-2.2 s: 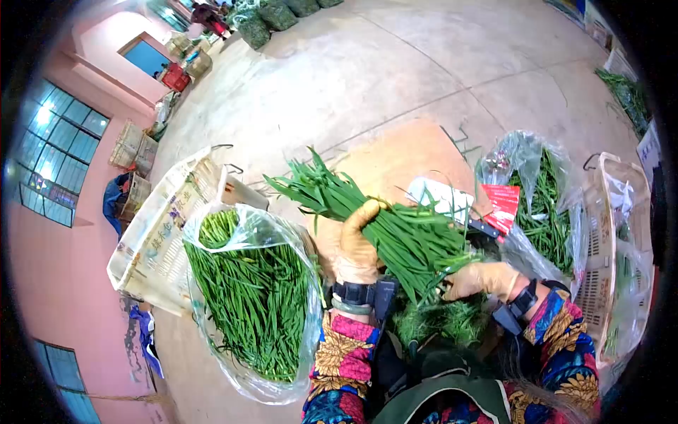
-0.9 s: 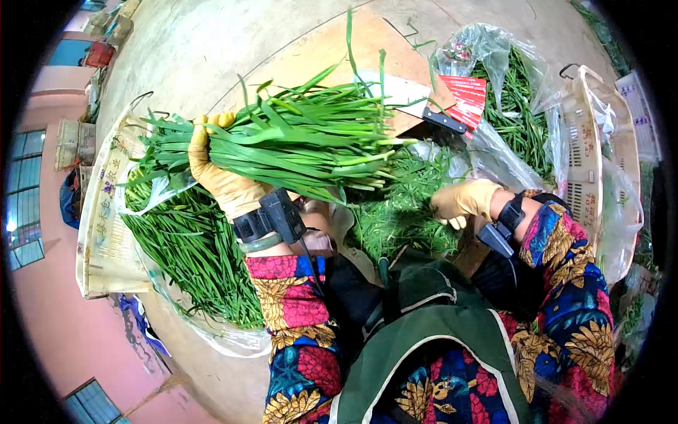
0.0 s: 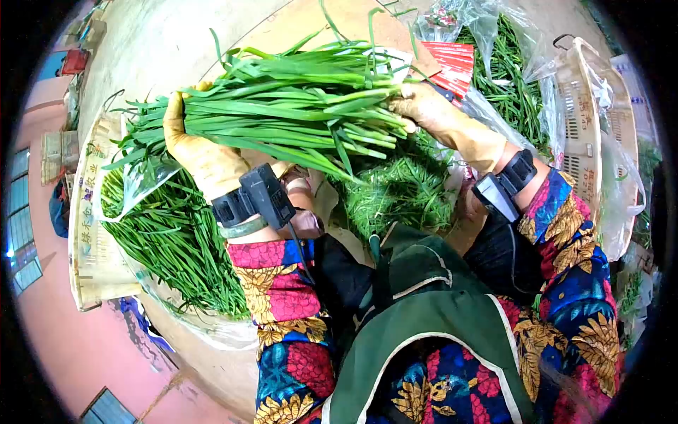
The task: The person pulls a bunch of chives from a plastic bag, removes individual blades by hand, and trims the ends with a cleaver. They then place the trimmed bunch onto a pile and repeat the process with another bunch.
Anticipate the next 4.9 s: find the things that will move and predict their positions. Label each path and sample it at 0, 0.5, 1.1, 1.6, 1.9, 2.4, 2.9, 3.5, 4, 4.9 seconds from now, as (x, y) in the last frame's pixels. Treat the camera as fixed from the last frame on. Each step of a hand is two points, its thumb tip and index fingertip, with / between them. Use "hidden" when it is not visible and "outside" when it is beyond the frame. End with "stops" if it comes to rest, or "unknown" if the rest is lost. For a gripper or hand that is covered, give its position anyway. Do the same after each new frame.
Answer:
bunch of green chives: (265, 109) (237, 114) (228, 116) (262, 96) (260, 103) (246, 111) (267, 108) (263, 104) (268, 88) (269, 94)
left hand: (172, 102)/(182, 95) (162, 108)/(171, 99) (173, 97)/(183, 90) (266, 95)/(255, 60) (249, 95)/(235, 65) (176, 103)/(171, 95) (180, 95)/(188, 89) (167, 103)/(176, 92) stops
right hand: (383, 105)/(375, 107) (432, 178)/(430, 174) (363, 166)/(352, 159) (355, 121)/(364, 132) (370, 123)/(381, 131) (439, 179)/(431, 169) (392, 146)/(395, 144) (373, 139)/(364, 144) (373, 139)/(358, 126) (382, 139)/(365, 134)

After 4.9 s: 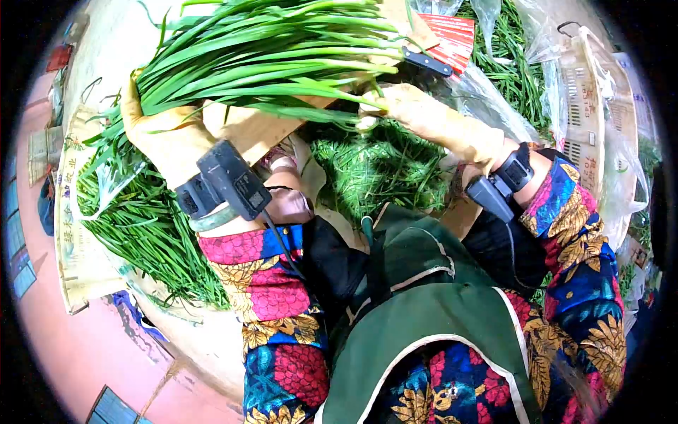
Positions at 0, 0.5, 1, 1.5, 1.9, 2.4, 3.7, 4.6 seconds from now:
bunch of green chives: (244, 64) (241, 73) (273, 74) (245, 82) (245, 79) (234, 93) (238, 100) (243, 155)
left hand: (128, 84)/(136, 69) (124, 89)/(133, 76) (135, 76)/(143, 56) (96, 117)/(107, 92) (143, 58)/(165, 36) (94, 116)/(105, 117) (111, 97)/(124, 71) (161, 111)/(167, 92)
right hand: (375, 111)/(354, 106) (378, 129)/(365, 95) (391, 118)/(371, 102) (451, 150)/(447, 140) (372, 78)/(379, 99) (438, 153)/(441, 142) (396, 83)/(393, 83) (404, 172)/(407, 169)

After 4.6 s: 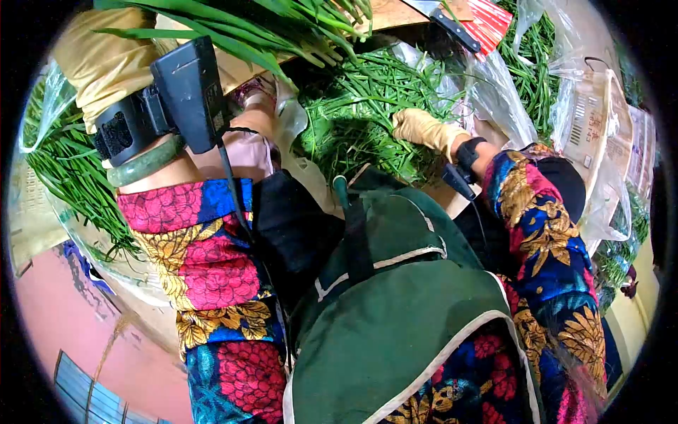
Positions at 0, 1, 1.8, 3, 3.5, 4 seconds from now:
bunch of green chives: (249, 21) outside outside outside outside outside
right hand: (397, 134)/(400, 132) (515, 7)/(505, 3) (474, 37)/outside (473, 6)/(449, 18) (457, 36)/(450, 39) (502, 77)/(504, 78)

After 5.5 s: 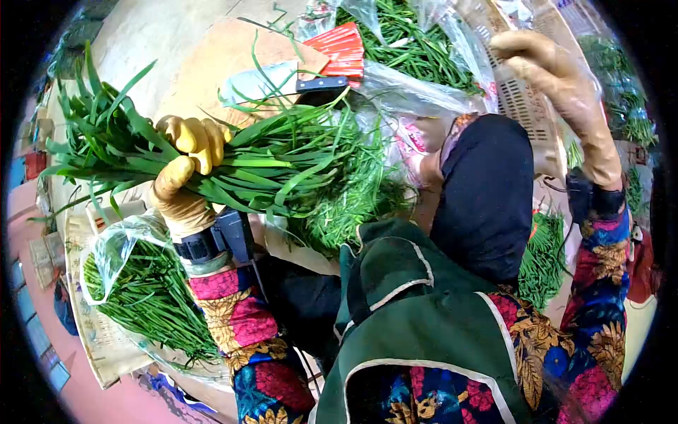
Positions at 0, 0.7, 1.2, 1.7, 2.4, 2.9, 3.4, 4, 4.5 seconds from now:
bunch of green chives: (217, 159) (208, 176) (204, 176) (194, 189) (191, 198) (187, 201) (137, 201) (122, 205) (116, 211)
left hand: (185, 166)/(182, 143) (142, 228)/(147, 208) (125, 219)/(136, 201) (92, 216)/(101, 202) (90, 225)/(100, 210) (88, 246)/(98, 234) (85, 225)/(94, 214) (82, 219)/(93, 204) (80, 222)/(90, 206)
right hand: (514, 65)/(495, 49) (320, 88)/(304, 88) (306, 101)/(289, 104) (307, 87)/(281, 81) (295, 42)/(315, 72) (338, 128)/(326, 117) (276, 105)/(257, 105) (263, 117)/(255, 111) (268, 96)/(260, 92)

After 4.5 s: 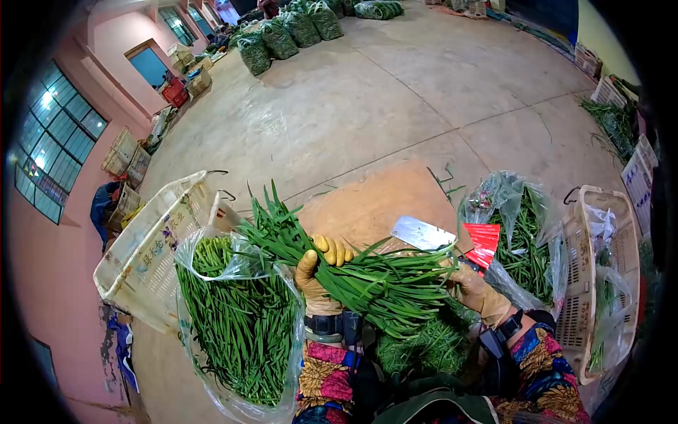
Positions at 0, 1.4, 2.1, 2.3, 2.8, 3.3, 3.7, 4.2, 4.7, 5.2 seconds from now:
left hand: (312, 251)/(323, 250) (317, 246)/(326, 249) (317, 247)/(326, 247) (315, 247)/(324, 249) (316, 247)/(326, 246) (302, 248)/(313, 251) (298, 250)/(308, 252) (307, 253)/(315, 252) (296, 254)/(305, 253) (301, 243)/(312, 244)
right hand: (443, 273)/(439, 267) (442, 279)/(432, 271) (449, 273)/(433, 263) (445, 281)/(431, 271) (441, 282)/(432, 272) (446, 273)/(446, 274) (450, 268)/(443, 262) (462, 249)/(449, 244) (460, 257)/(460, 260) (442, 274)/(429, 264)

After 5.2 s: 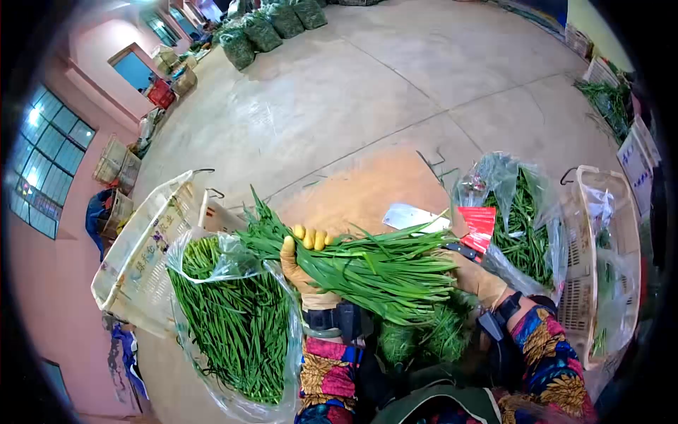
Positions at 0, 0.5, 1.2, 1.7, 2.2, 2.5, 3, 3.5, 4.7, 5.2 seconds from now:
bunch of green chives: (350, 265) (342, 269) (339, 267) (337, 269) (334, 267) (336, 268) (340, 268) (343, 265) (343, 273) (349, 273)
left hand: (287, 239)/(299, 240) (279, 243)/(293, 244) (287, 243)/(299, 241) (291, 242)/(303, 241) (282, 246)/(294, 242) (294, 240)/(306, 240) (301, 240)/(313, 238) (295, 238)/(306, 236) (273, 248)/(278, 246) (275, 247)/(283, 243)
right hand: (437, 263)/(423, 253) (435, 263)/(422, 262) (436, 267)/(426, 257) (430, 273)/(423, 259) (441, 261)/(441, 268) (441, 253)/(439, 256) (431, 269)/(422, 269) (439, 282)/(426, 274) (449, 291)/(442, 277) (443, 263)/(429, 261)

